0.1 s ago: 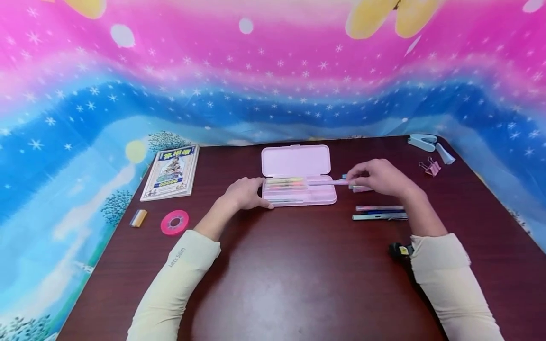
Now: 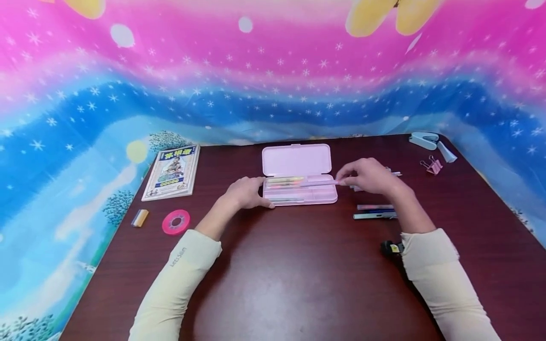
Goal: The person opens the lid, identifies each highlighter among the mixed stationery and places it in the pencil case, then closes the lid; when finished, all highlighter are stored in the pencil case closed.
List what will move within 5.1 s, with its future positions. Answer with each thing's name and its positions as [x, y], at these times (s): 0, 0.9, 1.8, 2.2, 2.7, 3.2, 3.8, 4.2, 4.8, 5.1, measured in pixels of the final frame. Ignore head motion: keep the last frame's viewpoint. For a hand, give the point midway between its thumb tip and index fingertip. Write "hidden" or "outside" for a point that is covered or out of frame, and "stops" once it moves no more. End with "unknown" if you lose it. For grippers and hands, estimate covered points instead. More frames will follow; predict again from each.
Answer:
lilac highlighter: [316, 183] [288, 192] [287, 192] [287, 192] [287, 192] [287, 192] [287, 192] [287, 192] hidden hidden
pale blue and pink highlighter: [376, 187] [376, 187] [376, 187] [376, 187] [376, 187] [375, 187] [363, 185] [324, 186] [289, 193] [287, 194]
right hand: [334, 182] [300, 192] [323, 183] [372, 178] [391, 183] [389, 185] [376, 185] [336, 184] [301, 189] [305, 185]

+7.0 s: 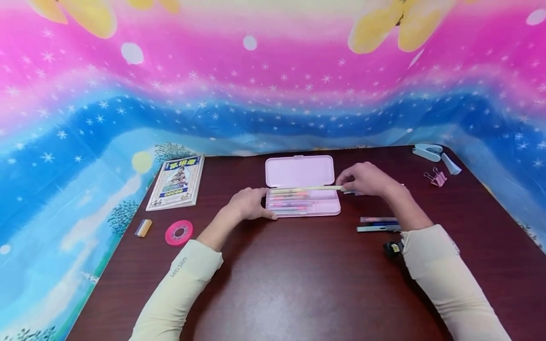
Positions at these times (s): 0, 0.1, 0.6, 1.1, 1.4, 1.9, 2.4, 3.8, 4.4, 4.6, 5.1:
yellow highlighter: [323, 188] [311, 188] [290, 198] stops
peach highlighter: [377, 192] [377, 192] [377, 192] [377, 192] [377, 192] [377, 195] [358, 188] [291, 203] [293, 208] stops
right hand: [335, 188] [327, 188] [304, 195] [319, 189] [360, 185] [386, 193] [369, 190] [304, 202] [376, 190] [390, 202] [394, 215]

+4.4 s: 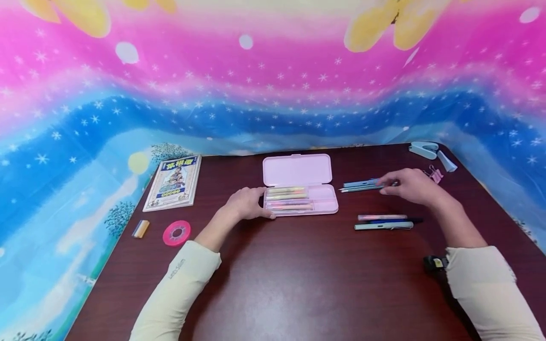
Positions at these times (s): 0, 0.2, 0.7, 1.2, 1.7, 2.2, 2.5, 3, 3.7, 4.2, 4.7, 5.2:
pink highlighter: [381, 217] [381, 217] [381, 217] [371, 209] [352, 194] [316, 188] [300, 188] [288, 191] stops
right hand: [373, 189] [387, 200] [391, 213] [382, 209] [360, 194] [329, 188] [314, 188] [298, 191] [301, 182] [325, 167] [326, 154] [327, 158]

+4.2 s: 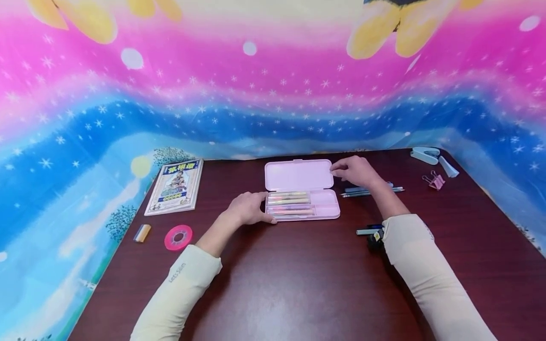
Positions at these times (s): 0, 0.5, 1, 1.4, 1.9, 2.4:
pink pencil case: [300, 191] [300, 191] [301, 192] [301, 197] [302, 203] hidden
left hand: [270, 208] [270, 209] [270, 209] [266, 205] [269, 193] unknown
right hand: [326, 171] [328, 158] [329, 163] [328, 174] [327, 192] unknown

